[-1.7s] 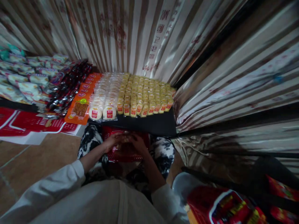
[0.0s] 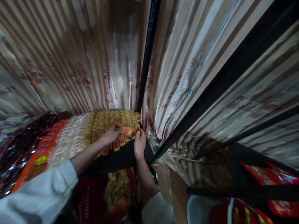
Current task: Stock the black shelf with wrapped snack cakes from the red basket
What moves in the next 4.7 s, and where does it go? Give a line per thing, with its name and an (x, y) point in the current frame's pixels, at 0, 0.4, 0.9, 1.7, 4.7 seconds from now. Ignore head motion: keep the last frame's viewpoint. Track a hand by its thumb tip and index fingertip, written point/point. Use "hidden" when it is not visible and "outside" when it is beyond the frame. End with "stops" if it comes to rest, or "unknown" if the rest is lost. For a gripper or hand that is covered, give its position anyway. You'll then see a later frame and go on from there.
yellow wrapped snack cake: (126, 131) (137, 114) (141, 115) (140, 122) hidden
left hand: (124, 129)/(123, 124) (136, 112)/(136, 110) (142, 116)/(142, 115) (140, 116)/(140, 115) (100, 200)/(102, 187)
right hand: (139, 132)/(140, 129) (139, 127)/(139, 124) (140, 125)/(139, 123) (141, 126)/(142, 123) unknown

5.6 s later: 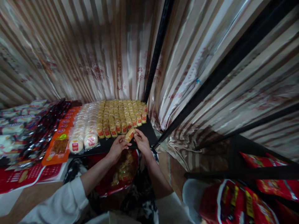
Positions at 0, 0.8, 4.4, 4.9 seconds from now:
yellow wrapped snack cake: (130, 135) (139, 119) hidden hidden
left hand: (129, 140)/(126, 137) (137, 119)/(136, 114) unknown
right hand: (134, 134)/(134, 130) (147, 124)/(146, 122) unknown

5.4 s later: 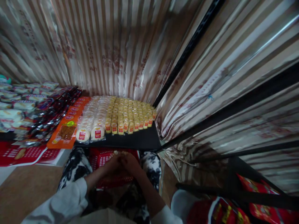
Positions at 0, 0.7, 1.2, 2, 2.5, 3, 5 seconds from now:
yellow wrapped snack cake: (119, 154) (134, 139) (147, 121) (157, 114) (157, 117) hidden hidden
left hand: (124, 163)/(126, 160) (134, 139)/(135, 134) (145, 118)/(145, 114) (158, 115)/(158, 113) (156, 115)/(158, 116) (157, 120)/(160, 117) (117, 156)/(118, 158)
right hand: (124, 160)/(122, 160) (137, 144)/(137, 138) (155, 126)/(157, 122) (153, 125)/(155, 120) stops

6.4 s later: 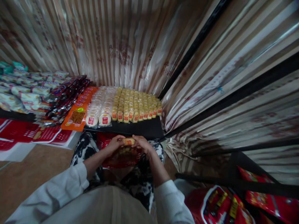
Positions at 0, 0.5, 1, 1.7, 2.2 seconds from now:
yellow wrapped snack cake: (128, 142) (139, 128) (146, 116) (161, 109) (163, 110)
left hand: (127, 142)/(126, 139) (138, 128)/(135, 127) (144, 116)/(142, 111) (161, 107)/(163, 103) (163, 108)/(164, 106)
right hand: (133, 136)/(132, 140) (143, 126)/(140, 130) (152, 123)/(151, 121) (158, 117)/(159, 114) (159, 118)/(160, 115)

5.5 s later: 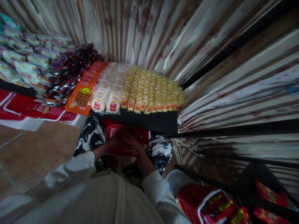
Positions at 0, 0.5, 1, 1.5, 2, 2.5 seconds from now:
yellow wrapped snack cake: hidden (129, 138) (143, 131) (155, 128) (180, 111) (186, 109)

